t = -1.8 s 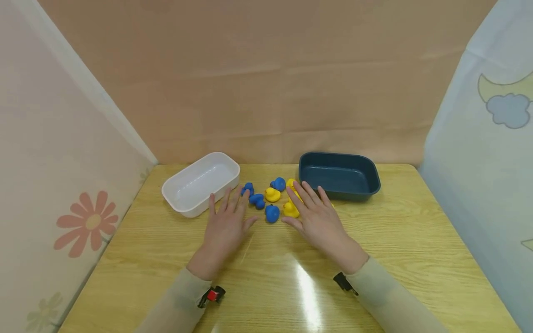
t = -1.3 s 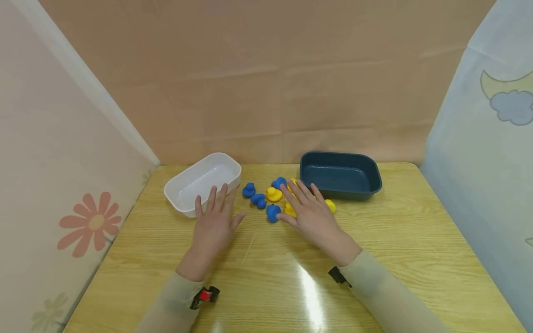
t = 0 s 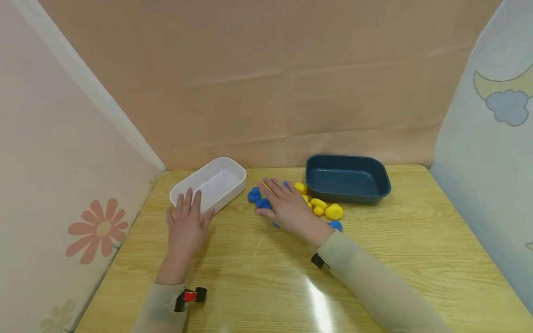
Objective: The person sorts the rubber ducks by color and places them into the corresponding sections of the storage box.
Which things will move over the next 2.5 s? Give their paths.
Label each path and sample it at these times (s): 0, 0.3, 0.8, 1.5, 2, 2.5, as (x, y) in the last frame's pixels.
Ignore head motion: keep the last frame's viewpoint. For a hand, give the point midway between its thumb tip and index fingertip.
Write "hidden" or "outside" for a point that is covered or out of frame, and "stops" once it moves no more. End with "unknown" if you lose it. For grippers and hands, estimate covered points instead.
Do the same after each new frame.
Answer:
left hand: (207, 203) (199, 202) (190, 203) (185, 205) (183, 205) (183, 200)
right hand: (261, 198) (257, 196) (245, 191) (239, 186) (241, 187) (245, 188)

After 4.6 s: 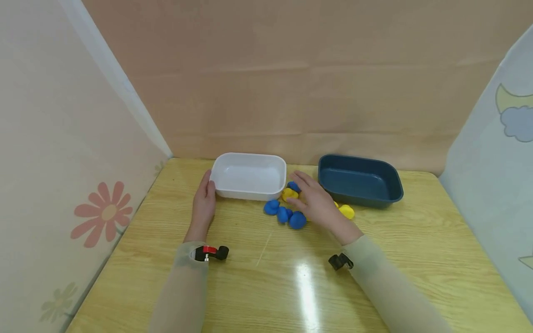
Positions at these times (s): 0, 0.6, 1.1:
right hand: (294, 188) (303, 179) (301, 182)

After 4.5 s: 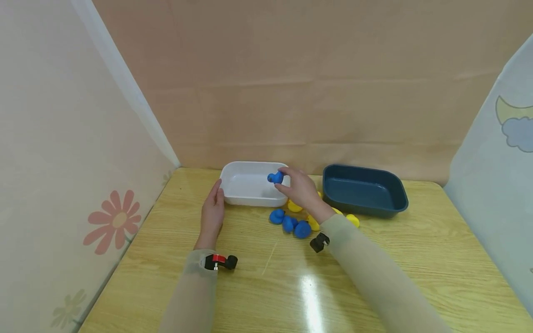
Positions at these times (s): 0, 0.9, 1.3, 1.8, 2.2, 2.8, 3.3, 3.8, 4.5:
blue rubber duck: (276, 178) (242, 190) stops
right hand: (281, 178) (284, 180) (286, 186) (285, 200) (284, 210) (279, 217) (279, 216) stops

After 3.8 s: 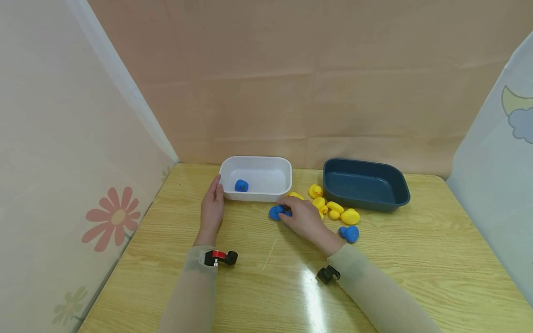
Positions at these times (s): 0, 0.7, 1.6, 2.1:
blue rubber duck: (277, 213) (275, 209) (273, 187) (271, 179)
right hand: (281, 212) (280, 208) (280, 186) (277, 179)

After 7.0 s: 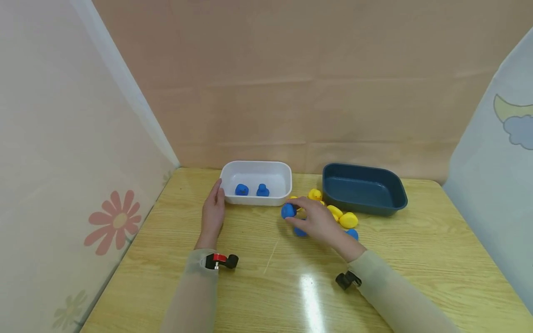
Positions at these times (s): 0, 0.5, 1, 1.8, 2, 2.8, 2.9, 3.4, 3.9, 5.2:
blue rubber duck: (288, 212) (285, 200) (282, 190) (278, 184) (278, 184) (277, 195) stops
right hand: (289, 213) (288, 200) (285, 190) (279, 182) (279, 181) (281, 177) (282, 178) (288, 188) (293, 202) (304, 228)

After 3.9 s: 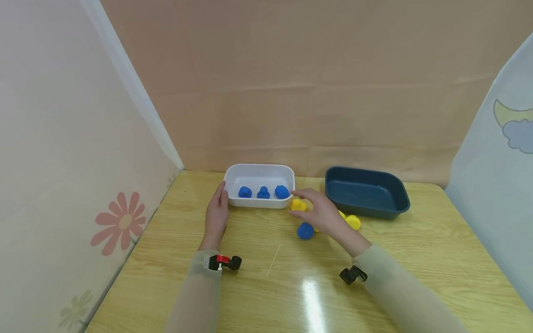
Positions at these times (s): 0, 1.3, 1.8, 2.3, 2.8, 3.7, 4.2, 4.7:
blue rubber duck: (306, 230) (306, 230) (306, 230) (306, 231) (306, 230) (304, 215) (299, 205) (291, 192)
right hand: (296, 204) (308, 230) (308, 232) (310, 233) (309, 232) (308, 215) (302, 207) (294, 193)

